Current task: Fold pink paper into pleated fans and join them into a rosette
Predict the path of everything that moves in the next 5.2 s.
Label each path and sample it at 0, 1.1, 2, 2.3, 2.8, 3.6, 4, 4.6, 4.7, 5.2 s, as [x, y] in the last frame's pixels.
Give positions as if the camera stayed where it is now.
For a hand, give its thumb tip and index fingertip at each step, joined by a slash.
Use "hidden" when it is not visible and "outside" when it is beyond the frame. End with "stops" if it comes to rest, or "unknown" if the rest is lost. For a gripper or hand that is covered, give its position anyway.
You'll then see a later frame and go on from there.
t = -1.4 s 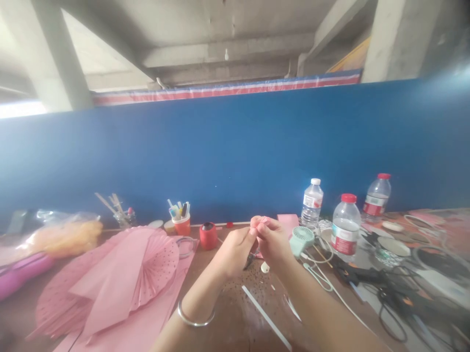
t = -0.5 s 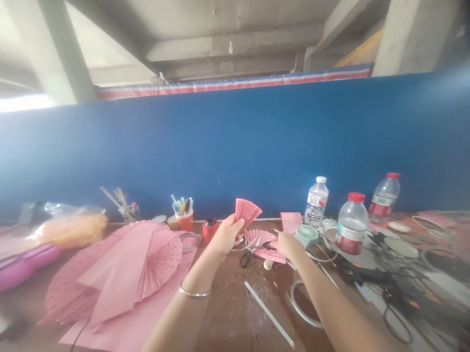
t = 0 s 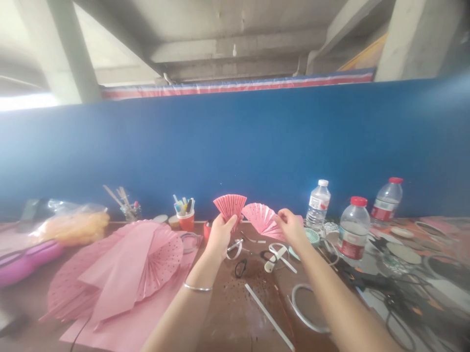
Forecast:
pink pleated paper fan: [230, 206] [220, 207] [250, 215] stops
pink pleated paper fan: [263, 220] [256, 209] [269, 213] stops
left hand: [238, 215]/[237, 213] [234, 214]/[230, 211] [260, 231]/[259, 226] [260, 231]/[258, 226] [259, 230]/[259, 225] [259, 231]/[260, 224] [259, 231]/[260, 223] [259, 231]/[260, 224] [259, 231]/[260, 224] [260, 231]/[260, 220]
right hand: [276, 216]/[277, 219] [293, 210]/[284, 210] [260, 222]/[248, 222] [260, 221]/[249, 224] [261, 221]/[250, 223] stops

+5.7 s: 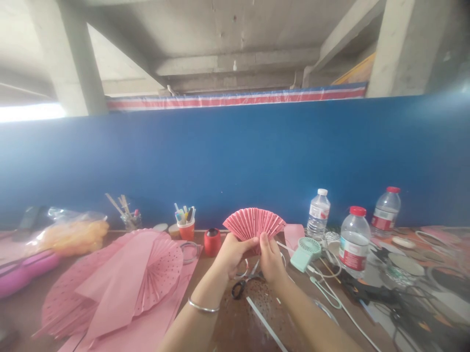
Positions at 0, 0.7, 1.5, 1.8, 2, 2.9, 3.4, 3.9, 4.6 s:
pink pleated paper fan: [251, 223] [250, 219] [251, 218] [250, 217] [250, 216] [253, 216] [252, 215] [252, 215] [212, 209]
left hand: [261, 239]/[260, 231] [257, 235]/[255, 229] [256, 235]/[253, 227] [255, 236]/[253, 229] [254, 234]/[252, 229] [253, 232]/[251, 232] [253, 230]/[248, 227] [254, 232]/[250, 229] [228, 221]/[225, 218]
right hand: [263, 232]/[252, 229] [262, 229]/[259, 228] [259, 231]/[259, 230] [260, 231]/[260, 229] [257, 232]/[258, 230] [255, 236]/[254, 230] [255, 236]/[254, 229] [254, 235]/[252, 234] [263, 235]/[264, 238]

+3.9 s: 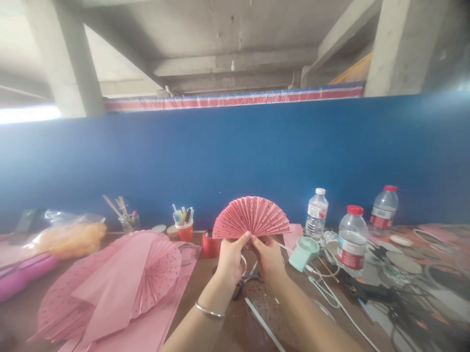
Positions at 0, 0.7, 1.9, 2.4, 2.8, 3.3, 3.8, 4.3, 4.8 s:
pink pleated paper fan: [250, 215] [210, 209] [207, 214] [210, 224] [212, 231] [216, 226] [216, 224] [218, 222] [232, 228]
pink pleated paper fan: [269, 218] [261, 221] [259, 251] stops
thin white tape roll: [321, 315] [321, 315] [321, 315] [321, 315] [321, 315] [321, 315] [287, 305] [270, 282] [243, 253]
left hand: [251, 232]/[248, 230] [226, 222]/[223, 218] [213, 219]/[217, 226] unknown
right hand: [251, 235]/[249, 234] [261, 235]/[262, 238] [273, 246]/[275, 252] [267, 248]/[270, 252] [270, 260]/[269, 262] [300, 298]/[295, 289] [277, 283]/[280, 280] [268, 266]/[265, 265] [262, 237]/[261, 235]

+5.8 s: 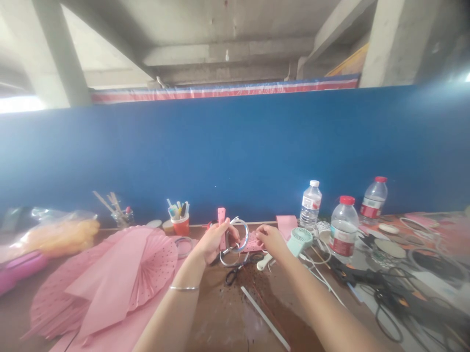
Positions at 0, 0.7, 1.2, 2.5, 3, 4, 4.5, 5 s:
pink pleated paper fan: [222, 217] [222, 217] [224, 218] [227, 220] [236, 226] [232, 222] [238, 226] [243, 231]
thin white tape roll: [235, 238] [232, 239] [232, 239] [233, 242] [238, 249] [248, 251] [243, 250] [249, 257]
left hand: [230, 219]/[237, 238] [231, 219]/[238, 238] [232, 220]/[239, 239] [235, 222]/[240, 243] [244, 231]/[247, 255] [242, 227]/[240, 236] [247, 235]/[246, 246] [252, 242]/[253, 253]
right hand: [259, 234]/[256, 237] [276, 236]/[277, 241] [273, 234]/[272, 237] [264, 226]/[260, 226] [251, 230]/[251, 236] [256, 224]/[258, 221] [260, 222]/[263, 217] [268, 214]/[271, 212]

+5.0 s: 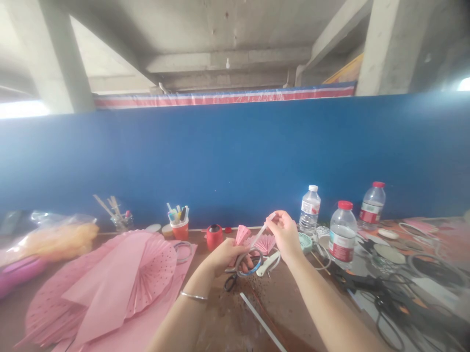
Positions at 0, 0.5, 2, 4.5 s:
pink pleated paper fan: [242, 236] [242, 233] [241, 233] [225, 232]
thin white tape roll: [248, 262] [238, 260] [236, 263] [217, 266]
left hand: [251, 247]/[253, 258] [250, 244]/[249, 257] [243, 246]/[240, 253] [226, 217]/[235, 225]
right hand: [268, 219]/[271, 217] [268, 227]/[259, 220] [249, 244]/[243, 242] [242, 238]/[246, 227]

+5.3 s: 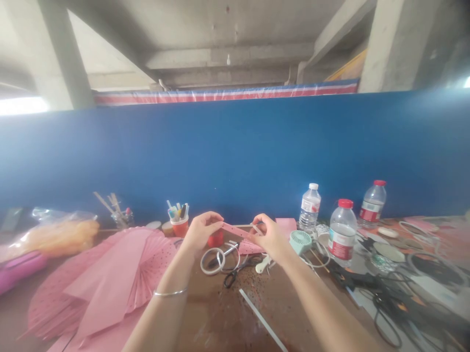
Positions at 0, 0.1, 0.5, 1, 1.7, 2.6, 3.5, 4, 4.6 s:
pink pleated paper fan: [235, 231] [235, 230] [239, 234] [243, 237] [245, 239] [246, 238] [240, 236] [231, 230] [234, 226]
left hand: [224, 223]/[222, 220] [223, 222]/[222, 218] [239, 228]/[238, 226] [245, 234]/[244, 232] [247, 236]/[246, 234] [247, 237]/[247, 236] [240, 235]/[240, 233] [218, 224]/[218, 221] [220, 222]/[219, 220]
right hand: [247, 234]/[254, 226] [253, 229]/[257, 224] [244, 236]/[241, 240] [248, 237]/[252, 228] [249, 239]/[252, 231] [250, 240]/[251, 234] [245, 238]/[251, 235] [245, 235]/[247, 248] [248, 227]/[247, 233]

